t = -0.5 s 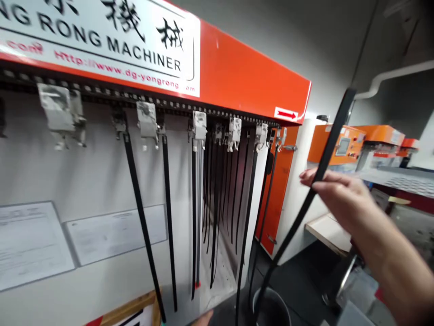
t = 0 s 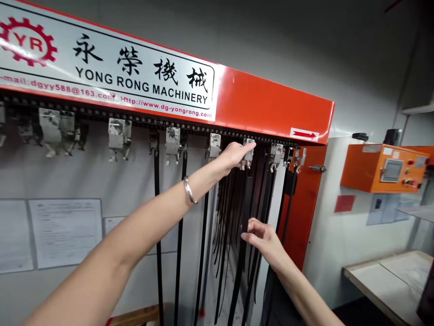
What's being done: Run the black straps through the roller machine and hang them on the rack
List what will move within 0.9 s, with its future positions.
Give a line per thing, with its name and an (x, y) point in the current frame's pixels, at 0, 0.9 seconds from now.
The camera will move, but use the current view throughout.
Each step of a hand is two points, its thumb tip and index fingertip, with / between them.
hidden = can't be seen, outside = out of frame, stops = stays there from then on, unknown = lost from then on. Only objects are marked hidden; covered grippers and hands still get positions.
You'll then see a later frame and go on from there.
black strap: (243, 244) (242, 228)
left hand: (256, 144)/(253, 157) (257, 162)/(249, 164)
right hand: (243, 234)/(249, 239) (239, 208)/(245, 211)

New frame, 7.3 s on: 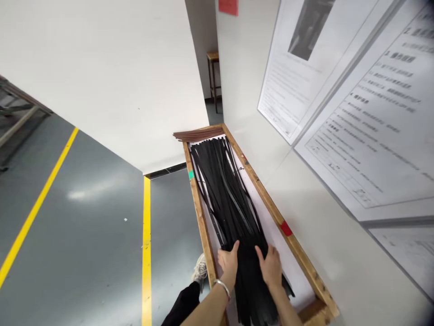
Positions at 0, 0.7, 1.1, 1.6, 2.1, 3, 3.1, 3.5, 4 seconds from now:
bundle of black straps: (237, 226) (233, 232) (198, 236) hidden hidden hidden hidden hidden hidden
left hand: (237, 242)/(226, 250) (242, 254)/(240, 253) (190, 209)/(195, 192) unknown
right hand: (259, 246)/(269, 243) (244, 256)/(240, 258) (195, 218)/(205, 189) unknown

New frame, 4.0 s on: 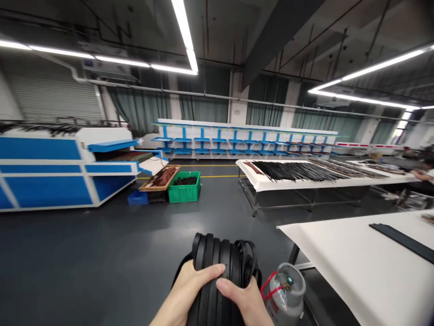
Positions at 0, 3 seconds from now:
bundle of black straps: (218, 272) (289, 158)
right hand: (224, 283)/(221, 261) (290, 156)/(289, 157)

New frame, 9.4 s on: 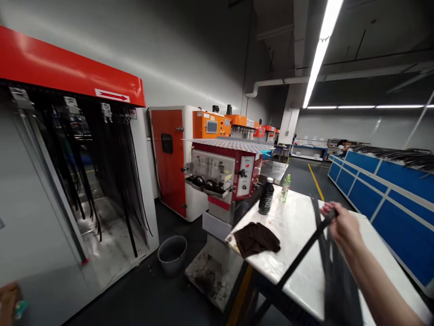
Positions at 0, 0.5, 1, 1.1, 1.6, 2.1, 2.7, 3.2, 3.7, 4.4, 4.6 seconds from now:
black strap: (295, 265) (168, 188) (183, 163) (182, 162) (180, 153) (193, 129) (192, 135) (198, 138) (197, 148) (205, 158) (199, 161)
right hand: (332, 206)/(329, 203) (196, 157)/(207, 155) (213, 103)/(218, 110) (205, 127)/(210, 135) (178, 161)/(182, 167) (192, 144)/(196, 146) (193, 151)/(196, 154) (198, 159)/(202, 161) (196, 200)/(199, 205) (200, 213)/(202, 214) (194, 220)/(196, 223)

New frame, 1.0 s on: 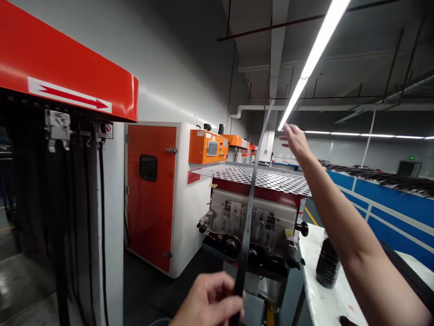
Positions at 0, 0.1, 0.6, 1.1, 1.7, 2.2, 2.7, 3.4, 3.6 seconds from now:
black strap: (247, 231) (243, 228) (230, 205) (248, 161) (242, 170) (248, 173) (247, 190) (252, 204) (248, 212)
left hand: (244, 286)/(240, 291) (244, 260)/(240, 267) (241, 190)/(240, 200) (257, 144)/(255, 145) (249, 166)/(247, 164) (255, 180)/(250, 180) (239, 204)/(236, 209) (215, 314)/(216, 325) outside
right hand: (287, 122)/(279, 133) (273, 158)/(270, 170) (227, 222)/(229, 230) (242, 184)/(246, 187) (239, 195)/(243, 200) (247, 209)/(252, 211) (244, 288)/(247, 294) (240, 302)/(242, 304) outside

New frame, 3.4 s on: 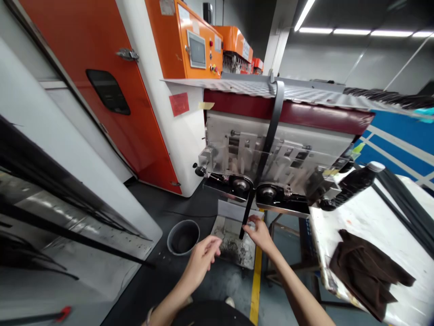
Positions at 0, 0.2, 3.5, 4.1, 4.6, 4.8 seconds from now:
black strap: (273, 131) (271, 145) (233, 260) hidden hidden hidden
left hand: (222, 241)/(223, 245) (237, 253)/(237, 253) unknown
right hand: (244, 225)/(246, 226) (242, 243)/(247, 247) (243, 215)/(245, 214) (167, 286)/(174, 276) unknown

